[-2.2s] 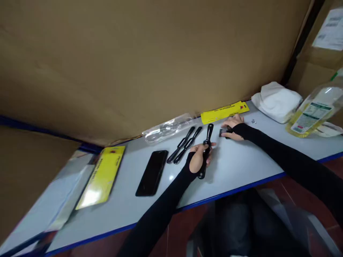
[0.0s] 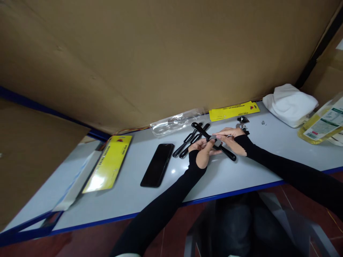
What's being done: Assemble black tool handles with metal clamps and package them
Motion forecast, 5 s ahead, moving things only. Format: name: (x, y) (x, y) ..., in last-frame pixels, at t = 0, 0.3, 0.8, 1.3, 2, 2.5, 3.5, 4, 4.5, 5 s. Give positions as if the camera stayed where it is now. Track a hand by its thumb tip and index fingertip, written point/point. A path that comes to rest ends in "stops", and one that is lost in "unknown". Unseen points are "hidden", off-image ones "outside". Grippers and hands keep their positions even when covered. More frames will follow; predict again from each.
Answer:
black two-handled spokeshave body: (214, 141) (213, 141) (212, 141) (215, 142) (231, 157) (223, 149) (218, 145) stops
square silver blade: (213, 138) (214, 140) (213, 140) (216, 142) (232, 151) (223, 145) (218, 141) stops
black clamp cap: (246, 132) (244, 132) (242, 132) (231, 129) (231, 156) (223, 148) (218, 145) stops
left hand: (217, 138)/(212, 142) (215, 136)/(210, 142) (214, 137)/(210, 141) (220, 139)/(213, 143) (232, 148)/(234, 155) (223, 140)/(224, 145) (219, 138)/(219, 141) (220, 138)/(219, 140) (219, 138)/(218, 140) (217, 138)/(217, 139)
right hand: (216, 137)/(212, 137) (227, 126)/(224, 127) (243, 136)/(239, 133) (228, 138)/(223, 129) (231, 162)/(231, 151) (223, 146)/(222, 143) (220, 141)/(218, 141) stops

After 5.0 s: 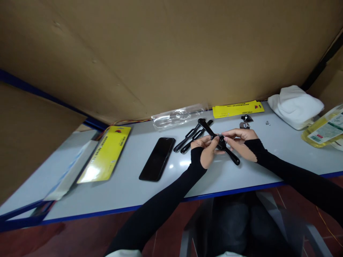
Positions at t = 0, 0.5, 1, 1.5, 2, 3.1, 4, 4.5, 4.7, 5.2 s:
small silver screw: hidden hidden hidden (236, 132) (236, 132) (222, 140) (222, 141) stops
right hand: (223, 139)/(221, 137) (242, 126)/(240, 126) (247, 126)/(246, 123) (242, 128)/(241, 125) (235, 133)/(233, 133) (224, 139)/(225, 139) (221, 146)/(229, 145) (220, 148)/(218, 143) (222, 150)/(218, 143) (224, 144)/(228, 147)

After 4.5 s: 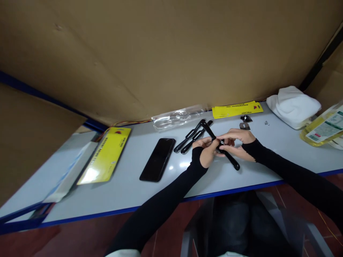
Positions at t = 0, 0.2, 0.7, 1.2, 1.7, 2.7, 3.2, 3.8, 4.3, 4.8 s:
right hand: (220, 148)/(218, 142) (222, 149)/(218, 143) (224, 143)/(228, 147) (226, 144)/(223, 136) (224, 146)/(223, 143) (221, 148)/(227, 150) (220, 154)/(229, 146) (220, 153)/(229, 146) (220, 152)/(229, 146) (221, 152)/(235, 149)

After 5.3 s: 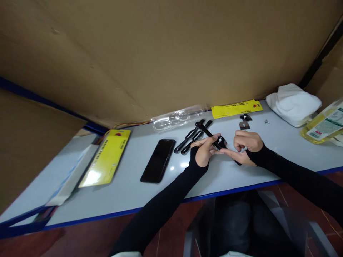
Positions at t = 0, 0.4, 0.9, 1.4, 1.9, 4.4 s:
black two-handled spokeshave body: (219, 143) (219, 143) (219, 143) (220, 144) (221, 145) (224, 127)
clear plastic blister tray: (178, 119) (178, 119) (178, 119) (178, 119) (178, 119) (226, 140)
left hand: (218, 136)/(221, 136) (218, 136)/(220, 135) (218, 136)/(220, 136) (219, 137)/(221, 137) (220, 138)/(221, 139) (229, 130)/(222, 126)
right hand: (221, 152)/(233, 150) (220, 153)/(229, 146) (220, 151)/(232, 148) (220, 152)/(234, 151) (227, 147)/(220, 139) (231, 136)/(223, 125)

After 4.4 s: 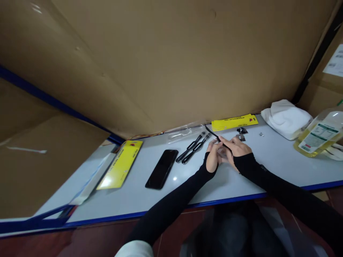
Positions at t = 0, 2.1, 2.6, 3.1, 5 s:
black two-handled spokeshave body: (220, 140) (209, 167) (204, 174) (213, 129) hidden
clear plastic blister tray: (221, 151) (207, 169) (202, 174) (207, 130) hidden
yellow backing card: (235, 122) (253, 112) (222, 140) (218, 123) hidden
left hand: (224, 143)/(219, 138) (220, 166)/(222, 157) (211, 153)/(221, 152) (173, 124)/(200, 130) unknown
right hand: (226, 148)/(220, 138) (270, 89)/(267, 88) (229, 116)/(237, 117) (236, 121)/(240, 116) (220, 146)/(227, 140)

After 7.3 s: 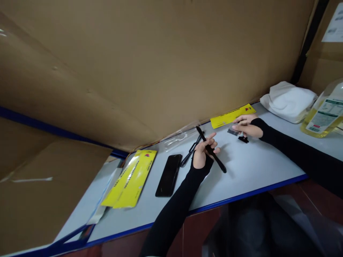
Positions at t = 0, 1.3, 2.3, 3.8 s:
black two-handled spokeshave body: (211, 150) (217, 140) (217, 141) (217, 145)
square silver blade: (233, 131) (220, 138) (217, 139) (217, 144)
left hand: (207, 136)/(212, 132) (219, 139)/(221, 140) (218, 139)/(217, 143) (219, 143)/(217, 147)
right hand: (229, 128)/(233, 125) (217, 143)/(222, 138) (219, 139)/(218, 139) unknown

